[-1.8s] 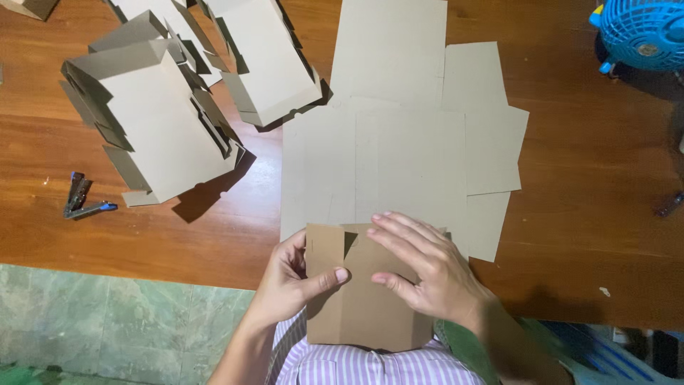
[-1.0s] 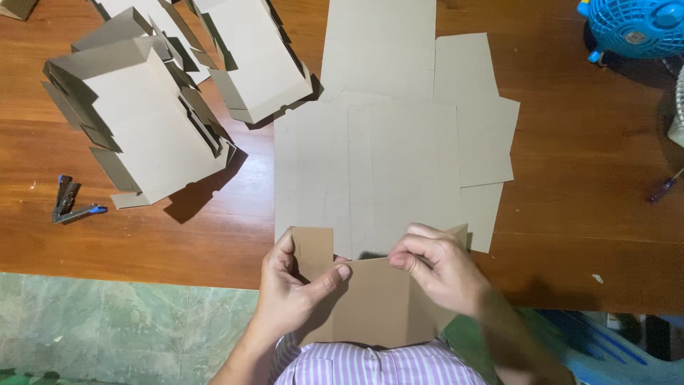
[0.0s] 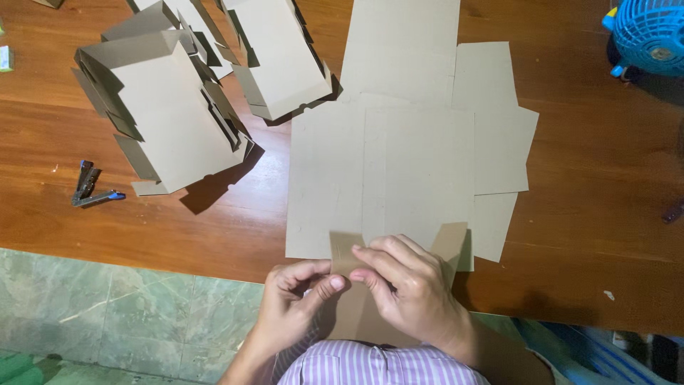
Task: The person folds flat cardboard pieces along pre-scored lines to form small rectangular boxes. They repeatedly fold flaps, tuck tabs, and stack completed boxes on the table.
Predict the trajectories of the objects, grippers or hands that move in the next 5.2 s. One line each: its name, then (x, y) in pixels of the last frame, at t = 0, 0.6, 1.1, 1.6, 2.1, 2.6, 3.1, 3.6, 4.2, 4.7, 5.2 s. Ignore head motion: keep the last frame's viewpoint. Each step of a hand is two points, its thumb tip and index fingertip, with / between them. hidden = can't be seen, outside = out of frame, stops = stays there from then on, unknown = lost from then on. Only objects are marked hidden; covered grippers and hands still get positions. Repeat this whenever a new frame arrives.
brown cardboard box blank with folded flaps: (379, 299) (371, 304) (389, 258) (124, 50) (170, 110) stops
scored cardboard sheet: (419, 186) (419, 186) (419, 186) (419, 186) (419, 186) (419, 186) (408, 179) (425, 175) (490, 144) (493, 139) (467, 138)
left hand: (341, 282)/(345, 271) (345, 274)/(337, 276) (351, 264)/(354, 251) (157, 153)/(153, 140) (290, 204)/(274, 185) (332, 224)/(297, 193) (360, 212)/(338, 199) (367, 197)/(362, 168) (431, 257)/(427, 192) (428, 246)/(429, 194) (423, 239)/(417, 183)
right hand: (351, 274)/(358, 252) (385, 278)/(387, 270) (428, 224)/(428, 210) (421, 226)/(422, 206) (425, 225)/(438, 211) (418, 236)/(456, 209) (432, 222)/(455, 212) (409, 246)/(430, 214) (411, 255)/(428, 213) (419, 245)/(428, 211) (426, 227)/(425, 236)

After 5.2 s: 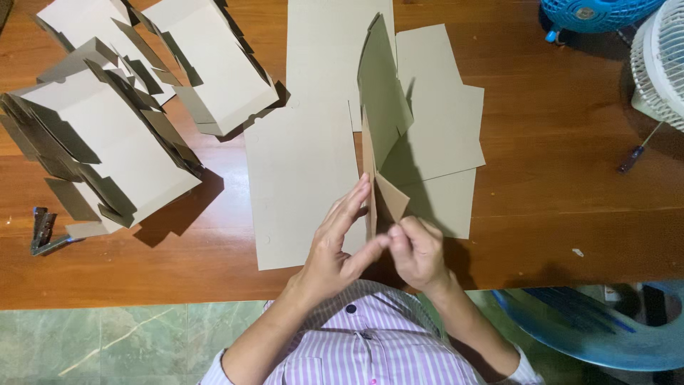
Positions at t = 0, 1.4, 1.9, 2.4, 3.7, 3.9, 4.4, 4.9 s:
scored cardboard sheet: (381, 137) (348, 209) (354, 213) (358, 210) (368, 207) (367, 213) (368, 209) (372, 203)
scored cardboard sheet: (391, 150) (308, 131) stops
left hand: (381, 238)/(365, 183) (274, 211)/(284, 204) (278, 204)/(289, 211) (300, 197)/(296, 197) (313, 216)/(308, 196) (300, 180)/(294, 182) (305, 222)/(298, 226) (324, 207)/(300, 189)
right hand: (389, 224)/(391, 232) (347, 222)/(345, 202) (340, 250)/(333, 206) (337, 244)/(329, 200) (326, 193)/(304, 174) (332, 191)/(305, 178) (331, 190)/(305, 172) (358, 198)/(354, 175)

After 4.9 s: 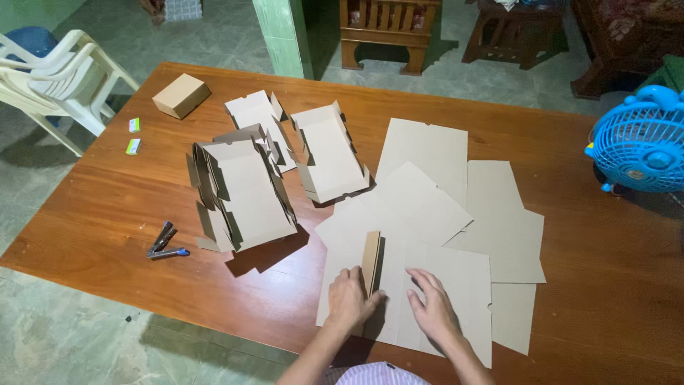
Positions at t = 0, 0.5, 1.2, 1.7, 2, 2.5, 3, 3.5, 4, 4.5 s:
scored cardboard sheet: (425, 297) (406, 289) (420, 300) (416, 300) (418, 299) (419, 302) (414, 305) (417, 308) (419, 298) (417, 295)
left hand: (377, 293)/(358, 272) (347, 271)/(350, 261) (413, 313)/(405, 297) (394, 318)/(401, 290) (395, 318)/(402, 291) (394, 320)/(402, 292) (384, 268)/(378, 272) (376, 313)/(370, 318) (386, 297)/(373, 279) (402, 283)/(402, 286)
right hand: (411, 292)/(410, 270) (419, 313)/(420, 291) (380, 312)/(388, 291) (444, 291)/(440, 281) (400, 279)/(416, 267) (383, 255)/(397, 253) (382, 256)/(398, 254) (382, 256)/(399, 253) (440, 295)/(457, 284) (435, 300)/(439, 290)

